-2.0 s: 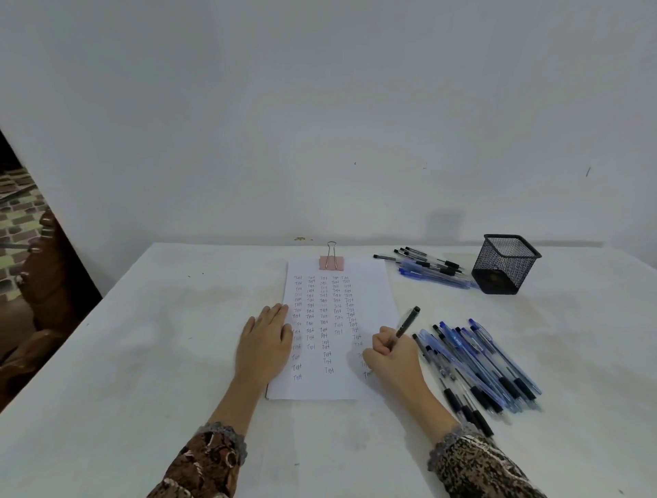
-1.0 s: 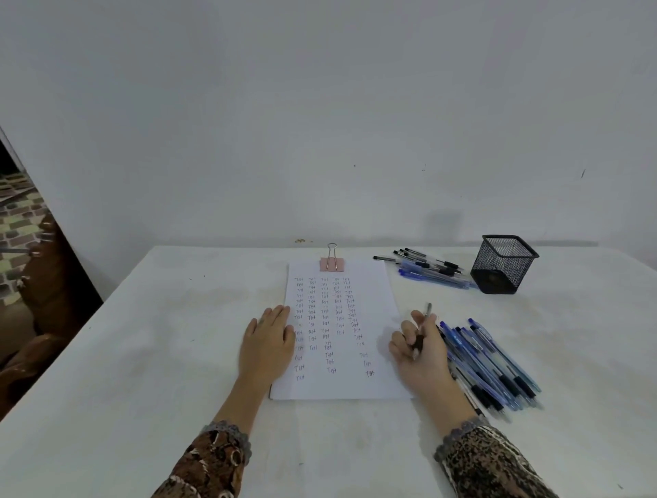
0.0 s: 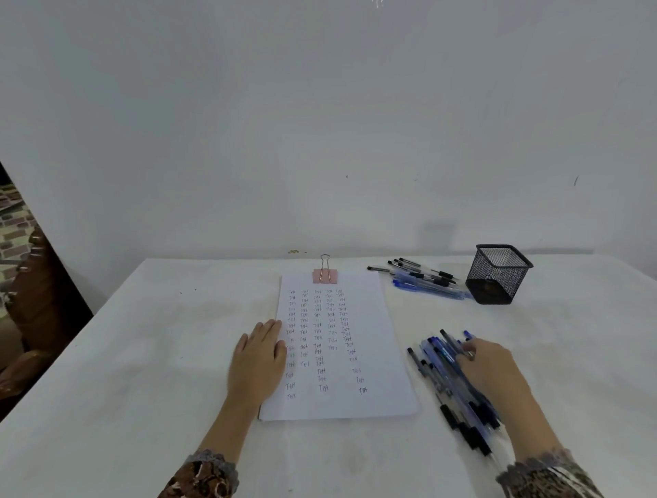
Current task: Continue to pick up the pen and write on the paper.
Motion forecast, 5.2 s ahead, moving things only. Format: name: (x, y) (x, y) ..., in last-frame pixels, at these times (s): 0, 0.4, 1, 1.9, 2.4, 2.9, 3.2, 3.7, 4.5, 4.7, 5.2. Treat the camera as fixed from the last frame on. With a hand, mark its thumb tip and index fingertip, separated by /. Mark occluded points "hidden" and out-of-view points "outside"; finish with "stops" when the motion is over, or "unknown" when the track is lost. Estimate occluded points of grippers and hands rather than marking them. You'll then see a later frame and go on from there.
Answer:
blue capped ballpoint pen: hidden hidden (432, 284) (338, 338) (346, 324) (346, 325) (334, 333) (335, 298) (404, 364) stops
translucent blue pen cap: hidden hidden hidden (305, 343) (306, 339) (307, 343) (302, 344) (306, 286) (433, 342) (420, 340) (424, 337)
left hand: (277, 336)/(276, 312) (279, 342)/(276, 317) (280, 341)/(276, 314) (314, 348)/(318, 333) (307, 340)/(312, 334) (308, 341)/(312, 337) (307, 345)/(308, 342) (294, 329)/(280, 298) (291, 340)/(284, 316) stops
right hand: (464, 357)/(462, 354) (442, 275)/(439, 280) (421, 278)/(420, 273) (311, 345)/(317, 350) (322, 324)/(331, 330) (355, 311)/(344, 323) (332, 322)/(320, 334) (358, 299)/(349, 300) (374, 386)/(393, 385) (367, 386)/(388, 389) (372, 382)/(391, 387)

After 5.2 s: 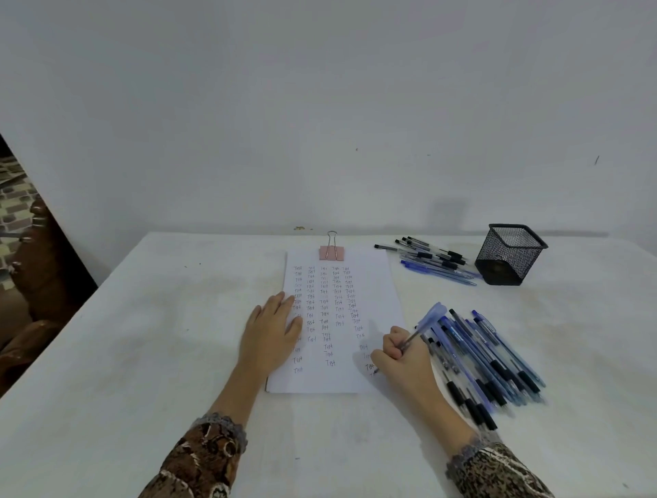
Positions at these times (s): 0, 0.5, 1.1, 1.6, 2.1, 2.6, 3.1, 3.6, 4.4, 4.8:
blue capped ballpoint pen: (410, 339) (412, 337) (437, 273) (349, 319) (398, 269) (358, 308) (349, 314) (500, 341) hidden hidden
translucent blue pen cap: (433, 315) (432, 313) (441, 237) (316, 322) (312, 315) (313, 319) (315, 321) (482, 320) hidden hidden
left hand: (301, 314)/(292, 293) (295, 313)/(291, 289) (293, 308)/(289, 287) (322, 327)/(323, 310) (317, 315)/(315, 309) (318, 321)/(318, 311) (321, 324)/(321, 318) (289, 312)/(284, 293) (288, 303)/(283, 282) (288, 305)/(283, 281)
right hand: (378, 359)/(399, 363) (381, 359)/(399, 363) (436, 247)/(422, 267) (323, 320)/(333, 331) (385, 256)/(374, 272) (360, 295)/(350, 306) (332, 311)/(321, 320) (473, 335)/(489, 341) (426, 274)/(425, 265) (424, 273)/(422, 275)

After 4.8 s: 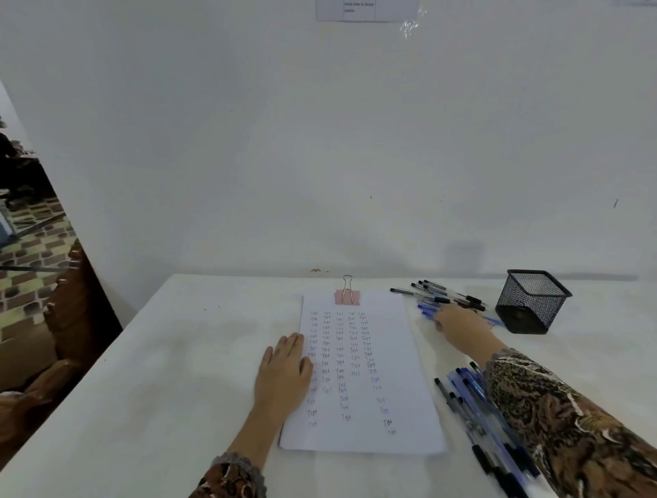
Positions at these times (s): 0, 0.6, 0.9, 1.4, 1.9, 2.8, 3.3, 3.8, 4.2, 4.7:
blue retractable pen: (452, 320) (450, 313) (429, 289) (409, 314) (415, 295) (399, 295) (400, 295) (400, 294) (399, 293) (384, 275)
left hand: (303, 352)/(299, 326) (304, 351)/(299, 326) (304, 352)/(299, 327) (304, 349)/(299, 323) (304, 349)/(299, 322) (307, 336)/(301, 312) stops
right hand: (442, 319)/(440, 321) (440, 308)/(436, 308) (442, 248)/(431, 280) (433, 289)/(413, 280) (387, 296)/(397, 292) (378, 308)/(390, 307) (380, 308)/(393, 305) (382, 308)/(394, 304) (382, 307)/(393, 302) (382, 279)/(373, 284)

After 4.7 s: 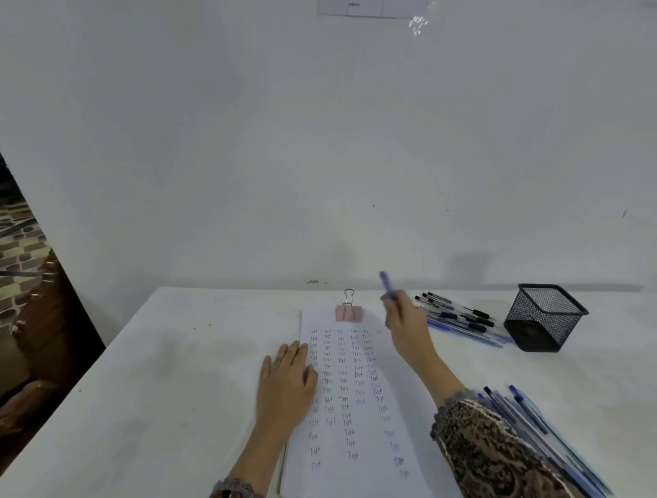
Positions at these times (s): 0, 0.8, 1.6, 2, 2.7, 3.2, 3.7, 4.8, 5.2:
blue retractable pen: (391, 293) (432, 334) hidden hidden hidden hidden hidden hidden hidden
light blue retractable pen: hidden (471, 338) (471, 338) (464, 322) (418, 325) (417, 311) (411, 316) stops
right hand: (388, 297)/(379, 302) (430, 341)/(425, 341) (467, 335)/(460, 329) (452, 316)/(450, 315) (457, 307)/(424, 309) (408, 296)/(397, 305) (388, 328)/(404, 324) stops

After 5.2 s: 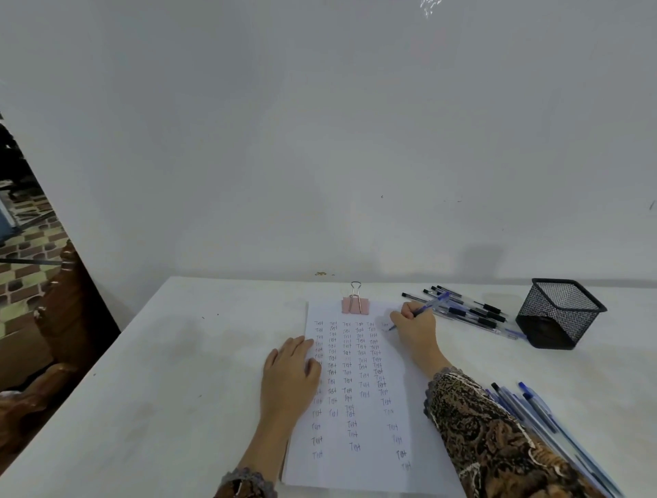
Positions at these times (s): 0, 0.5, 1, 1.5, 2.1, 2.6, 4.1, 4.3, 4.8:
light blue retractable pen: (420, 310) (419, 345) (420, 345) (508, 404) hidden hidden hidden hidden hidden
clear capped pen: hidden hidden hidden hidden hidden (461, 317) (381, 327) (384, 342) (380, 345)
left hand: (310, 354)/(309, 332) (310, 355)/(310, 334) (310, 355)/(309, 333) (310, 356)/(310, 335) (311, 356)/(310, 334) (312, 354)/(310, 333) (332, 351)/(336, 350) stops
right hand: (398, 319)/(413, 319) (434, 330)/(422, 322) (430, 330)/(425, 331) (500, 405)/(497, 393) (476, 332)/(463, 319) (464, 318)/(462, 309) (402, 314)/(391, 323) (411, 332)/(397, 339) (406, 330)/(393, 338)

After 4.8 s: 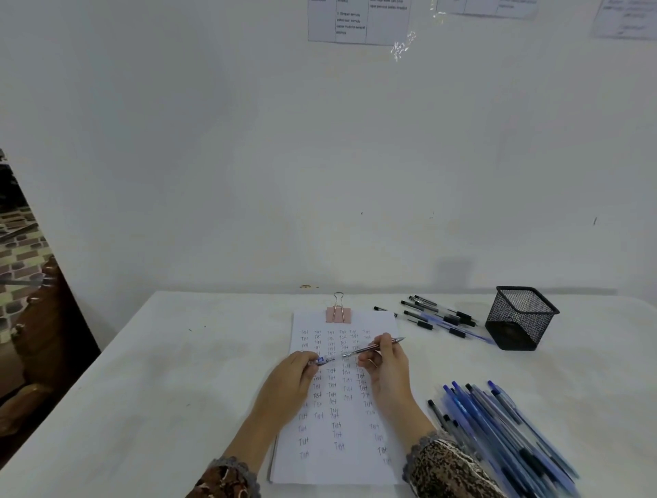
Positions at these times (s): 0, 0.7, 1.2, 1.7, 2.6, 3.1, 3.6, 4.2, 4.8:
clear capped pen: (361, 350) (349, 352) (409, 300) (407, 320) (402, 320) (404, 321) (426, 315) (359, 356) (380, 329)
clear pen cap: (319, 361) (316, 358) (443, 288) (432, 307) (426, 305) (427, 305) (447, 299) (324, 365) (321, 358)
left hand: (315, 359)/(320, 354) (309, 358)/(320, 358) (304, 351)/(295, 328) (304, 356)/(297, 332) (305, 357)/(298, 334) (304, 357)/(297, 333) (304, 356)/(297, 332) (331, 368)/(331, 355) (320, 359)/(325, 351)
right hand: (385, 336)/(373, 342) (356, 346)/(349, 350) (384, 304)/(384, 302) (379, 333)/(398, 328) (377, 334)/(394, 331) (381, 331)/(396, 331) (404, 300)/(408, 320) (337, 361)/(336, 363) (401, 302)/(381, 312)

